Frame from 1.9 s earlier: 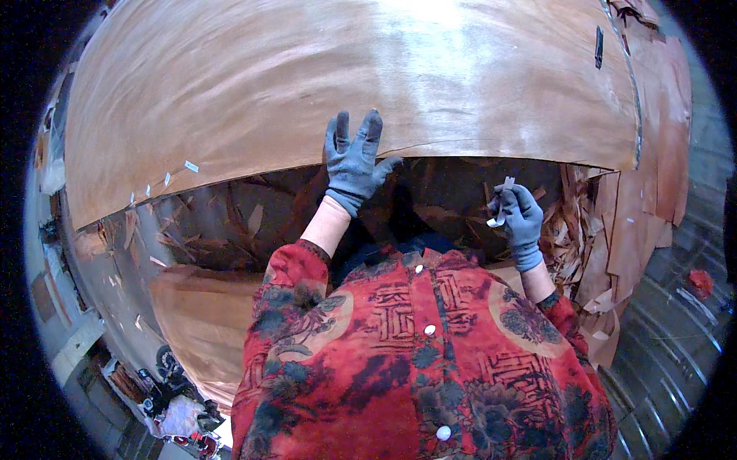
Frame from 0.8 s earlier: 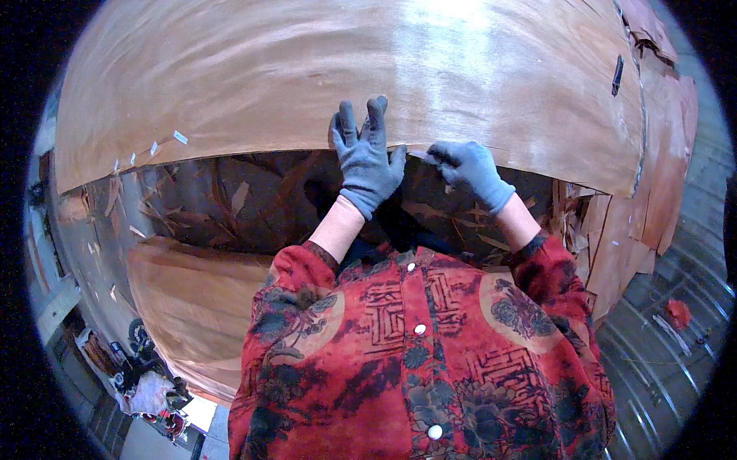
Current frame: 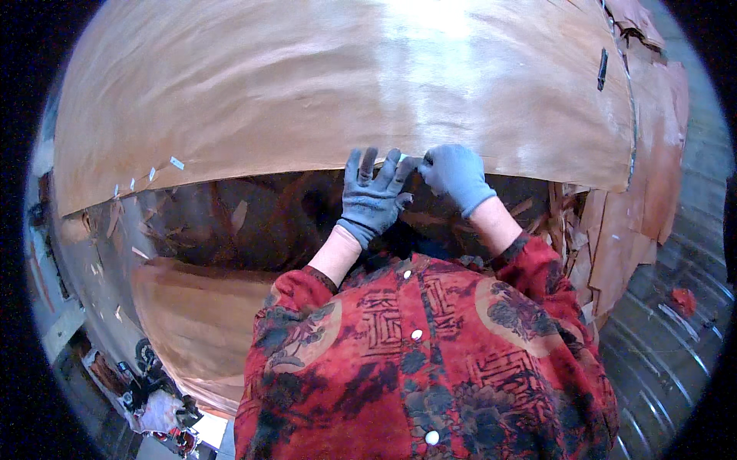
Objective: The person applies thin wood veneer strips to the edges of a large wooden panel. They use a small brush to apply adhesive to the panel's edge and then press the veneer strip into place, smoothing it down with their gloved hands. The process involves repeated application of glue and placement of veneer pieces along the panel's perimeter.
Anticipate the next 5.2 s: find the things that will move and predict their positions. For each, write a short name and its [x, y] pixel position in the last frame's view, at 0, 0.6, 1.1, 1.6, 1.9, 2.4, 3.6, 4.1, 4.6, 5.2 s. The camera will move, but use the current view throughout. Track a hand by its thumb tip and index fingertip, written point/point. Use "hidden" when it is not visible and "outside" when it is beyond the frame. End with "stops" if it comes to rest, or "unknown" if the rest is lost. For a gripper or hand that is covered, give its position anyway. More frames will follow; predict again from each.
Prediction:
short white paper tape strip: [415, 162] [450, 156] [461, 174] [430, 184] [373, 165] [399, 155] [399, 155] [399, 155] [399, 155] hidden
left hand: [407, 194]/[410, 159] [415, 189]/[418, 152] [448, 193]/[462, 159] [406, 184]/[392, 147] [363, 194]/[336, 164] [364, 187]/[344, 154] [180, 155]/[151, 159] [318, 73]/[270, 35] [414, 81]/[408, 39] [464, 79]/[461, 45]
right hand: [417, 165]/[430, 169] [457, 163]/[459, 173] [464, 174]/[465, 183] [437, 193]/[437, 191] [378, 169]/[389, 167] [427, 146]/[442, 143] [428, 136]/[440, 103] [418, 140]/[428, 111] [613, 323]/[622, 314] [701, 303]/[705, 289]

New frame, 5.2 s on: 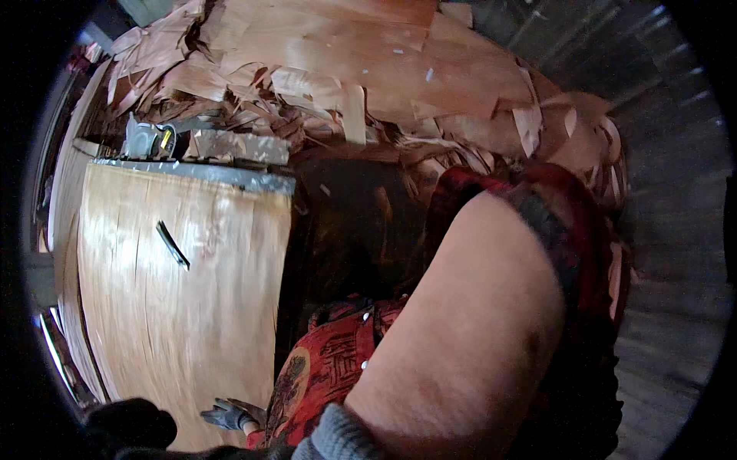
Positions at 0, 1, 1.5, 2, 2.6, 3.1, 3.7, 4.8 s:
long white paper tape strip: hidden hidden hidden hidden hidden [145, 122] [153, 98] [148, 112]
left hand: [224, 356]/[202, 361] [232, 249]/[205, 262] [229, 233]/[211, 259] [235, 234]/[221, 264] [217, 235]/[202, 260] [145, 137]/[150, 139] [169, 105]/[158, 116] [156, 99]/[138, 100]
right hand: [280, 420]/[251, 398] [258, 42]/[244, 43] [196, 152]/[187, 159] [176, 201]/[169, 207] [162, 106]/[166, 107] [151, 118]/[152, 123] [158, 100]/[161, 104] [172, 103]/[168, 108]

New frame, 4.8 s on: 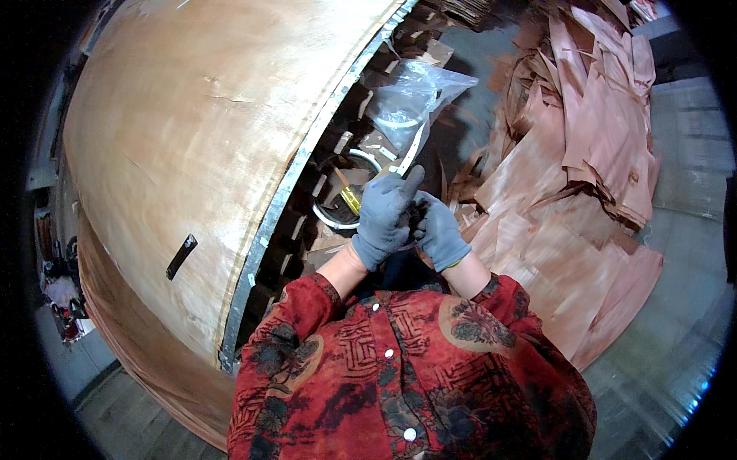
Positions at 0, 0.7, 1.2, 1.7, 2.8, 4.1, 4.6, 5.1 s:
long white paper tape strip: [408, 161] [408, 208] [437, 174] [370, 183] [383, 145] [370, 166] [293, 304] [285, 227]
left hand: [410, 203]/[420, 163] [401, 207]/[398, 160] [408, 210]/[366, 140] [362, 234]/[357, 223] [350, 214]/[314, 209] [342, 213]/[306, 200] [298, 346]/[257, 342] [237, 269]/[183, 262]
right hand: [415, 204]/[408, 196] [417, 187]/[411, 192] [437, 178]/[437, 144] [368, 231]/[351, 190] [390, 183]/[367, 177] [390, 170]/[369, 175] [371, 192]/[341, 200] [347, 175]/[340, 167]

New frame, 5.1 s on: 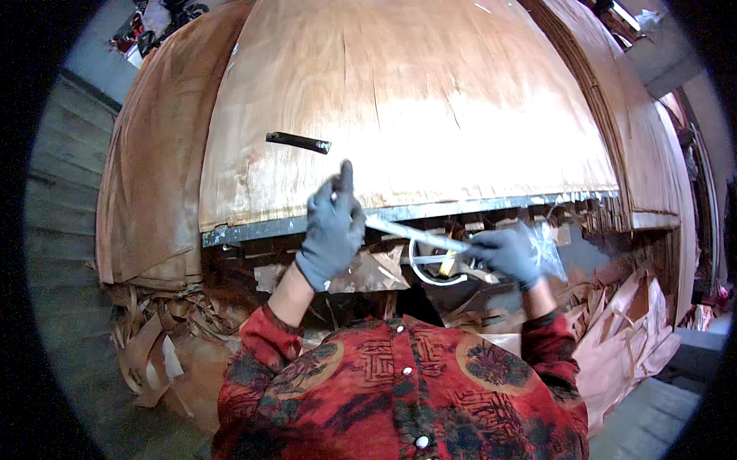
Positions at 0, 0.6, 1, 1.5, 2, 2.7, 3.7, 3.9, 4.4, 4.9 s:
long white paper tape strip: [417, 235] [402, 168] [443, 143] [436, 149] [402, 131] [477, 169] [420, 82] [416, 81] [405, 78] [404, 83]
left hand: [355, 213]/[342, 161] [382, 164]/[366, 118] [365, 154]/[347, 117] [378, 157]/[366, 117] [392, 137]/[390, 116] [396, 149]/[382, 124] [346, 73]/[342, 49] [345, 71]/[344, 43] [343, 72]/[338, 43] [350, 71]/[353, 50]
right hand: [473, 251]/[471, 242] [410, 167]/[410, 170] [410, 117]/[409, 123] [383, 123]/[392, 125] [403, 130]/[404, 132] [401, 177]/[409, 180] [384, 51]/[383, 59] [373, 47]/[373, 55] [351, 50]/[356, 54] [360, 50]/[368, 53]

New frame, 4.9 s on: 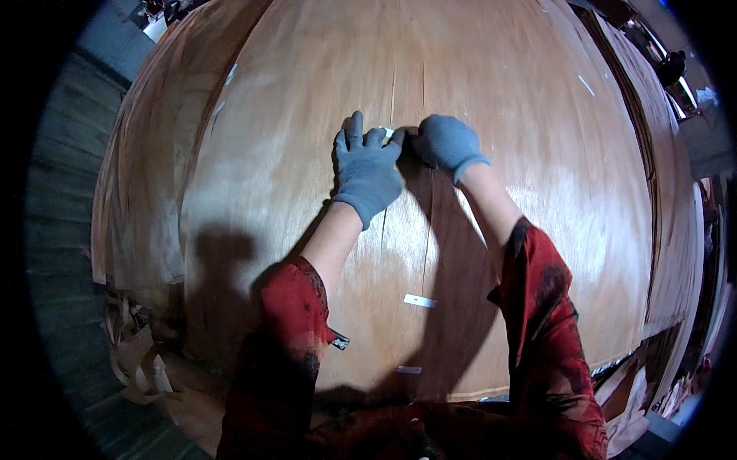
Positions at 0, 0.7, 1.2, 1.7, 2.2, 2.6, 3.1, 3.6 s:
long white paper tape strip: [468, 212] [493, 191] [498, 220] [430, 194] [506, 258] [531, 320] [546, 371] [559, 344]
left hand: [391, 169]/[400, 129] [397, 155]/[415, 112] [411, 138]/[431, 109] [423, 186]/[422, 138] [446, 167]/[424, 129] [438, 255]/[426, 203] [357, 394]/[326, 382] [298, 401]/[274, 395]
right hand: [413, 134]/[424, 136] [430, 112]/[440, 119] [440, 134]/[447, 139] [437, 202]/[444, 198] [445, 231]/[443, 225] [619, 351]/[620, 341] [547, 377]/[542, 373] [541, 350]/[543, 348]

